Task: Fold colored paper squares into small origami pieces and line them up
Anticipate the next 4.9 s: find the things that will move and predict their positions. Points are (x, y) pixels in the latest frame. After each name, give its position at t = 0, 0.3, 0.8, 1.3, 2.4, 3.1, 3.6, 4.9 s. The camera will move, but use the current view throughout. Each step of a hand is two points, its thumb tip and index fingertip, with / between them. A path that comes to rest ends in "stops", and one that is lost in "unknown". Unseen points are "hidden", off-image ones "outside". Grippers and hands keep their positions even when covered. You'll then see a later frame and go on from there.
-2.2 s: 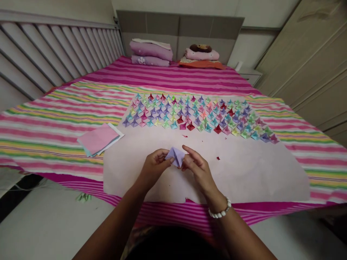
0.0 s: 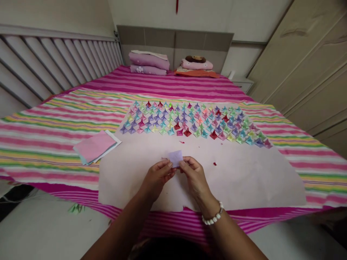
lavender origami piece: (175, 159) (175, 168) (177, 165) (173, 170) (172, 171) (170, 165) (175, 172) (175, 167)
left hand: (174, 163)/(172, 162) (171, 170)/(172, 170) (168, 162)/(174, 163) (170, 169)/(172, 165) (171, 167)/(171, 169) (172, 169)/(172, 168) (171, 174)/(166, 174) (170, 167)/(174, 167)
right hand: (181, 162)/(179, 161) (180, 172)/(176, 159) (181, 167)/(183, 167) (178, 170)/(178, 166) (174, 169)/(177, 172) (175, 167)/(177, 167) (177, 169)/(178, 173) (177, 167)/(173, 164)

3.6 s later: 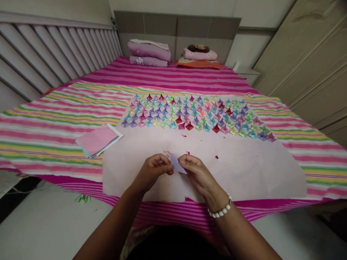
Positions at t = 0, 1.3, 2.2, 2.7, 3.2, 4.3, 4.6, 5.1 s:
lavender origami piece: (177, 164) (177, 160) (174, 158) (173, 160) (176, 155) (177, 160) (176, 159) (177, 157)
left hand: (174, 166)/(169, 166) (172, 160)/(176, 160) (178, 162)/(170, 149) (176, 153)/(174, 161) (175, 159)/(170, 155) (177, 163)/(177, 160) (175, 159)/(177, 160) (178, 163)/(174, 160)
right hand: (179, 161)/(180, 165) (179, 159)/(175, 156) (176, 162)/(177, 166) (175, 163)/(176, 169) (178, 158)/(176, 164) (180, 160)/(180, 158) stops

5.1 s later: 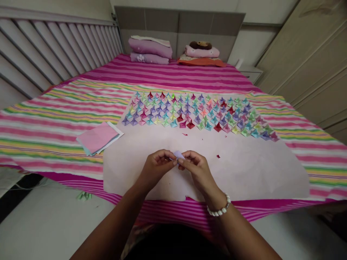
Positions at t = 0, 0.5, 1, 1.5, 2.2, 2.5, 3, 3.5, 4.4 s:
left hand: (179, 161)/(175, 159) (177, 160)/(172, 151) (178, 154)/(177, 153) (176, 159)/(177, 158) (175, 161)/(175, 157) (175, 158)/(174, 157) (174, 160)/(176, 160) (176, 162)/(173, 163) (178, 160)/(173, 158)
right hand: (179, 160)/(179, 159) (177, 160)/(178, 160) (180, 153)/(180, 155) (180, 162)/(176, 152) (176, 160)/(178, 161) (177, 161)/(178, 157) (179, 162)/(179, 159) (182, 161)/(178, 158) (180, 159)/(181, 157)

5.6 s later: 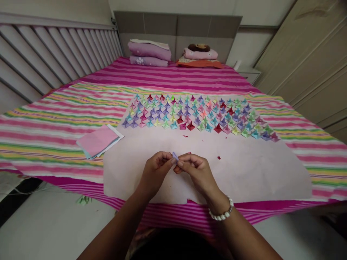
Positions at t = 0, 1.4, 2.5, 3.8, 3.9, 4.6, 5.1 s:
lavender origami piece: (175, 157) (178, 167) (188, 167) (176, 145) (178, 145) (176, 147) (176, 148)
left hand: (177, 159)/(174, 161) (179, 161)/(177, 166) (185, 171)/(183, 161) (174, 146)/(175, 146) stops
right hand: (178, 163)/(178, 161) (180, 164)/(181, 169) (194, 165)/(195, 170) (179, 146)/(176, 144) (178, 146)/(176, 144) (181, 147)/(179, 147) (180, 147)/(178, 146)

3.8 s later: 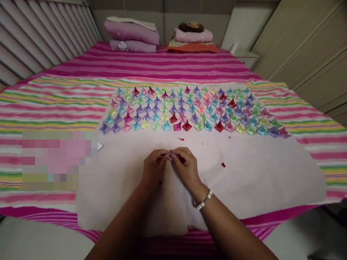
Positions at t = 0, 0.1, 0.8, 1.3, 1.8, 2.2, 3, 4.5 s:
lavender origami piece: (171, 154) (173, 153) (171, 155) (171, 156) (170, 156) (170, 156) (172, 155) (164, 161)
left hand: (168, 155)/(170, 153) (168, 155)/(170, 154) (167, 155)/(170, 153) (167, 156)/(170, 153) (164, 155)/(168, 152) (162, 156)/(169, 155) (168, 156)/(171, 154) (157, 163)/(161, 156)
right hand: (174, 155)/(170, 153) (173, 155)/(170, 152) (176, 156)/(174, 156) (175, 155)/(173, 155) (179, 156)/(174, 155) (179, 158)/(172, 157) (177, 158)/(172, 157) (174, 163)/(167, 165)

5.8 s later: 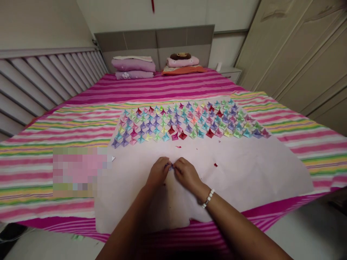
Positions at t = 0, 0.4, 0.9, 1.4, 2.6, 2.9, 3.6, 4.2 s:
lavender origami piece: (172, 165) (170, 161) (273, 141) (282, 141) hidden hidden hidden hidden
pink paper square: (82, 168) (82, 168) hidden hidden (88, 164) (88, 164) (83, 162) (48, 161)
left hand: (168, 164)/(172, 165) (171, 162)/(172, 157) (166, 171)/(164, 168) (164, 173)/(163, 169) (102, 168)/(95, 162) (102, 167)/(94, 162) (94, 165)/(93, 163) (36, 163)/(43, 165)
right hand: (178, 169)/(173, 171) (180, 167)/(175, 168) (279, 146)/(269, 142) (288, 147)/(281, 143) (171, 176)/(167, 175) stops

